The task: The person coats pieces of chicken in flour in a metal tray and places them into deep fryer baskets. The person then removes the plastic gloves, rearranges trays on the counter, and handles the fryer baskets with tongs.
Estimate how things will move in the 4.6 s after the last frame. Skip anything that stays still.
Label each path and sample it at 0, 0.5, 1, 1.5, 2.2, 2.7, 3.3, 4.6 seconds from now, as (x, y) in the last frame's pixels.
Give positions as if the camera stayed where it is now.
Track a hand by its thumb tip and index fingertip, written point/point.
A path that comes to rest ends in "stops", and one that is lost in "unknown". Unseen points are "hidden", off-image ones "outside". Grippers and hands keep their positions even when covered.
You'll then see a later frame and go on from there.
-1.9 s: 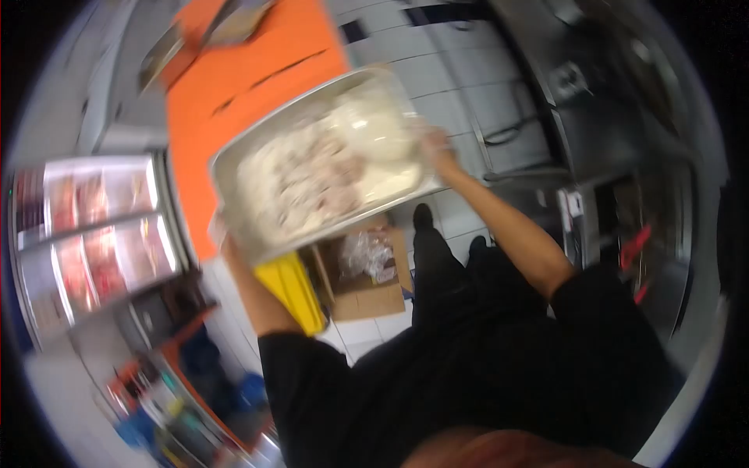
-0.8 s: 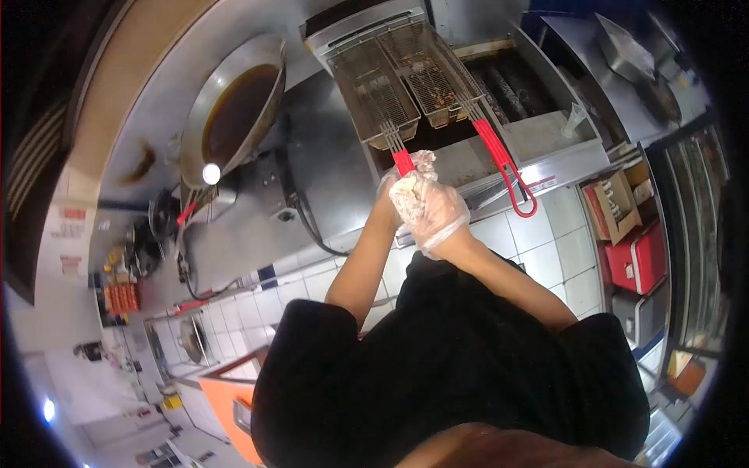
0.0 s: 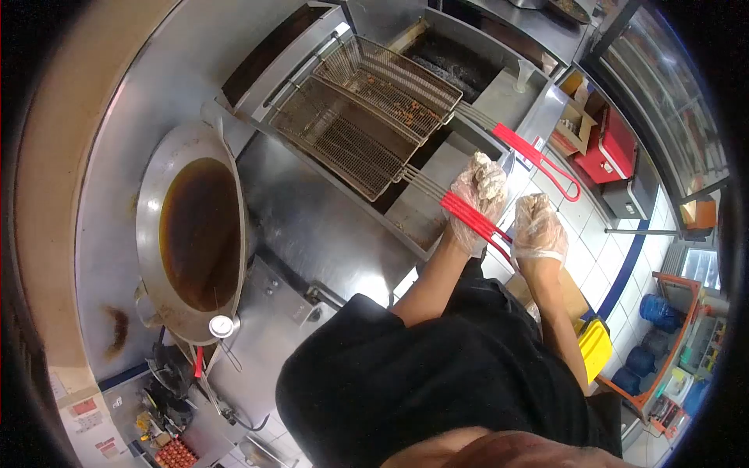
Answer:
red-handled fryer basket: (342, 138) (337, 132) (335, 127) (361, 156) stops
red-handled fryer basket: (392, 87) (392, 87) (392, 87) (392, 87) (392, 87) (392, 87) (389, 90) (406, 80)
left hand: (478, 159)/(476, 175) (475, 157)/(472, 171) (484, 160)/(481, 174) (476, 169)/(471, 184) (466, 184)/(465, 187) (458, 246)/(453, 254) (515, 104)/(511, 112) (519, 97)/(516, 104)
right hand: (524, 205)/(530, 209) (524, 209)/(525, 210) (533, 212)/(535, 213) (521, 221)/(525, 212) (485, 192)/(491, 198) (499, 211)/(502, 210) (578, 136)/(579, 147) (590, 146)/(588, 151)

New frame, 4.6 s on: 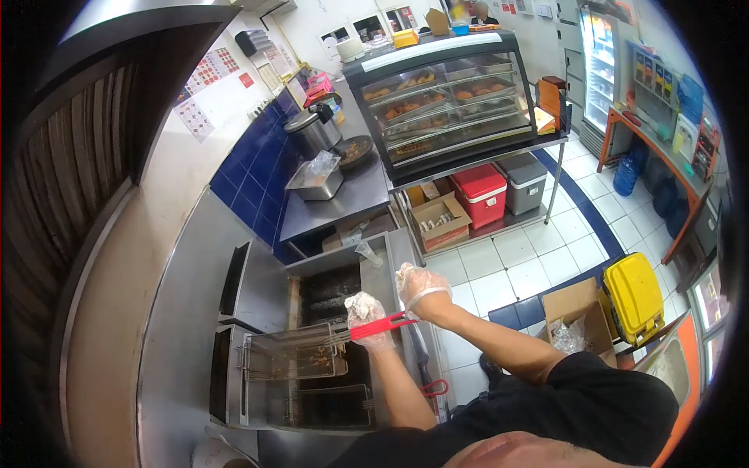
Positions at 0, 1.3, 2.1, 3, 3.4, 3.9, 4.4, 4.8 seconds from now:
red-handled fryer basket: (295, 355) (324, 363) (326, 369) (331, 360) stops
floured chicken piece: hidden hidden hidden hidden hidden (637, 400) (628, 417) (634, 415)
left hand: (349, 304)/(351, 310) (368, 320)/(373, 326) (364, 332)/(374, 322) (464, 342)/(465, 350) (611, 338)/(608, 343) (633, 410)/(635, 407) (629, 404)/(633, 399) (637, 405)/(642, 395)
right hand: (403, 280)/(409, 280) (419, 299)/(424, 298) (382, 321)/(389, 316) (521, 304)/(521, 304) (666, 379)/(666, 378) (648, 403)/(651, 400) (651, 423)/(650, 423) (654, 425)/(658, 418)

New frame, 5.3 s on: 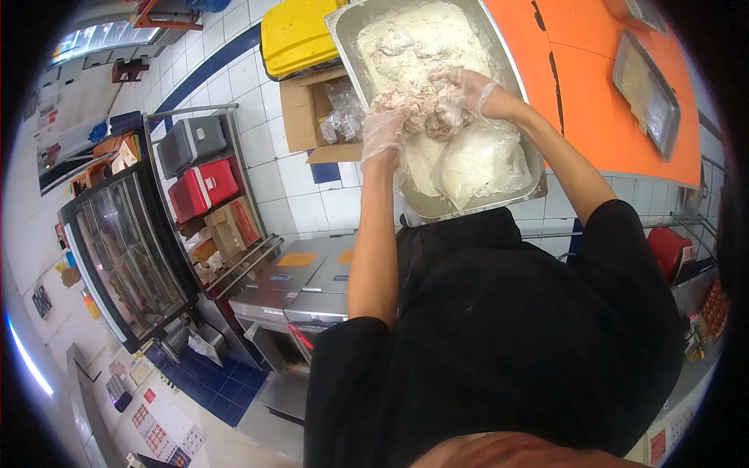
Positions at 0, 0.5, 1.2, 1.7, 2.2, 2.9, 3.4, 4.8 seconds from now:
floured chicken piece: (428, 108) (430, 111) (431, 62) (261, 305) (359, 387) (365, 357) stops
left hand: (408, 108)/(397, 98) (402, 116)/(405, 106) (362, 215)/(359, 197) (334, 347)/(329, 338) (384, 371)/(381, 363) (381, 373)/(376, 366) (356, 334)/(355, 324) (408, 123)/(405, 118)
right hand: (448, 101)/(434, 81) (460, 96)/(453, 82) (430, 69)/(427, 61) (264, 327)/(249, 318) (362, 394)/(360, 395) (352, 393)/(354, 394) (239, 322)/(237, 310) (464, 106)/(458, 103)

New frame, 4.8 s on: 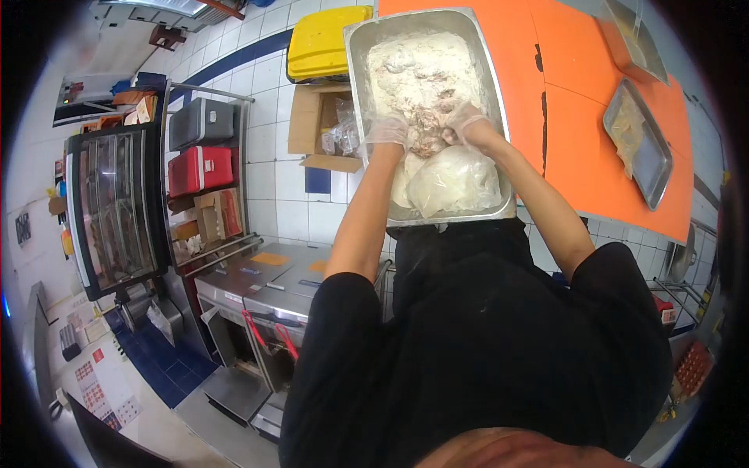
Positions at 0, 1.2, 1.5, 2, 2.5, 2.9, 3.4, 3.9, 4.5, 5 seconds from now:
floured chicken piece: (427, 131) (439, 92) (365, 127) (255, 396) (309, 414) (322, 372) (322, 378) (322, 378) hidden hidden
floured chicken piece: hidden hidden hidden hidden hidden hidden hidden hidden (413, 145) (440, 115)
left hand: (396, 132)/(394, 128) (385, 170)/(387, 164) (323, 274)/(331, 259) (332, 380)/(332, 372) (366, 391)/(364, 386) (355, 399)/(355, 393) (333, 376)/(333, 369) (364, 325)/(364, 318) (447, 224)/(446, 220) (432, 221)/(434, 217)
right hand: (443, 117)/(439, 115) (438, 79)/(435, 65) (316, 88)/(342, 101) (226, 403)/(242, 399) (305, 425)/(314, 418) (323, 379)/(320, 374) (233, 387)/(238, 380) (313, 77)/(315, 79) (419, 144)/(412, 139) (432, 100)/(421, 83)

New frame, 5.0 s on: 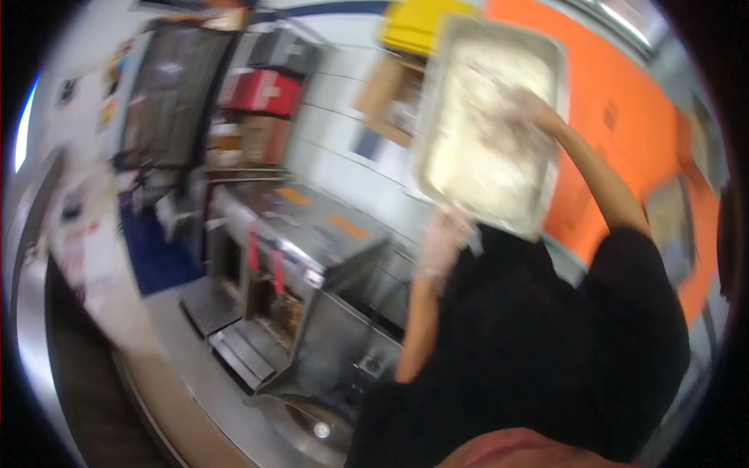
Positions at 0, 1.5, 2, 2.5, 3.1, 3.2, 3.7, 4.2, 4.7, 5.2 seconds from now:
floured chicken piece: (506, 126) (465, 139) (485, 111) (316, 149) (266, 338) (281, 331) (286, 328) (286, 328) hidden hidden
floured chicken piece: hidden hidden hidden hidden hidden hidden hidden hidden (502, 103) (516, 81)
left hand: (462, 212)/(464, 211) (405, 237)/(407, 232) (380, 248)/(388, 243) (316, 297)/(323, 288) (316, 341)/(319, 334) (310, 351)/(315, 344) (318, 348)/(322, 341) (318, 307)/(320, 301) (396, 167)/(408, 158) (486, 124)/(472, 119)
right hand: (504, 110)/(500, 91) (456, 145)/(454, 132) (467, 91)/(464, 101) (277, 160)/(274, 161) (274, 345)/(272, 343) (281, 334)/(279, 333) (258, 351)/(256, 345) (251, 203)/(259, 194) (510, 117)/(512, 100) (517, 86)/(525, 74)

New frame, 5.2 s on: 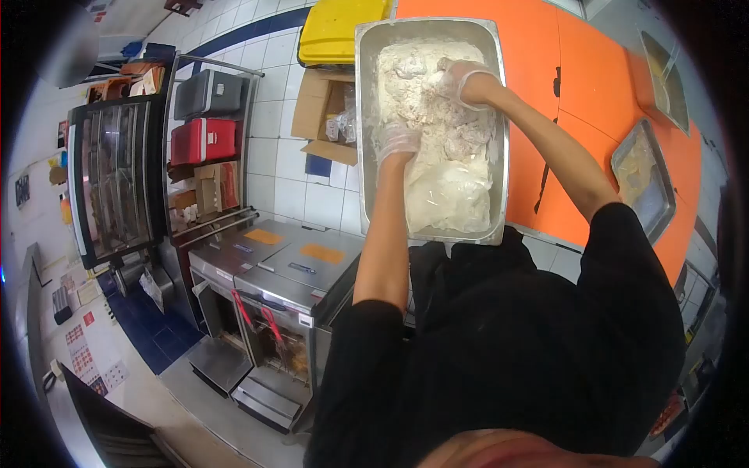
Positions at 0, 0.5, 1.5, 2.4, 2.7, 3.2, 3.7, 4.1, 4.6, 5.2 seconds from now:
floured chicken piece: (438, 87) (446, 79) (435, 111) (409, 123) (418, 124) (415, 115) (425, 134) (336, 138) (250, 398) (299, 364)
left hand: (419, 134)/(404, 132) (420, 116)/(405, 117) (424, 104)/(429, 100) (408, 120)/(409, 112) (403, 123)/(410, 117) (406, 114)/(416, 111) (387, 160)/(395, 144) (298, 331)/(295, 314) (324, 388)/(316, 379) (341, 395)/(336, 386)
right hand: (440, 93)/(447, 73) (450, 76)/(454, 72) (454, 84)/(448, 75) (431, 108)/(422, 102) (423, 120)/(416, 102) (433, 121)/(426, 109) (434, 98)/(434, 91) (327, 126)/(336, 118) (239, 401)/(245, 391) (303, 369)/(303, 367)

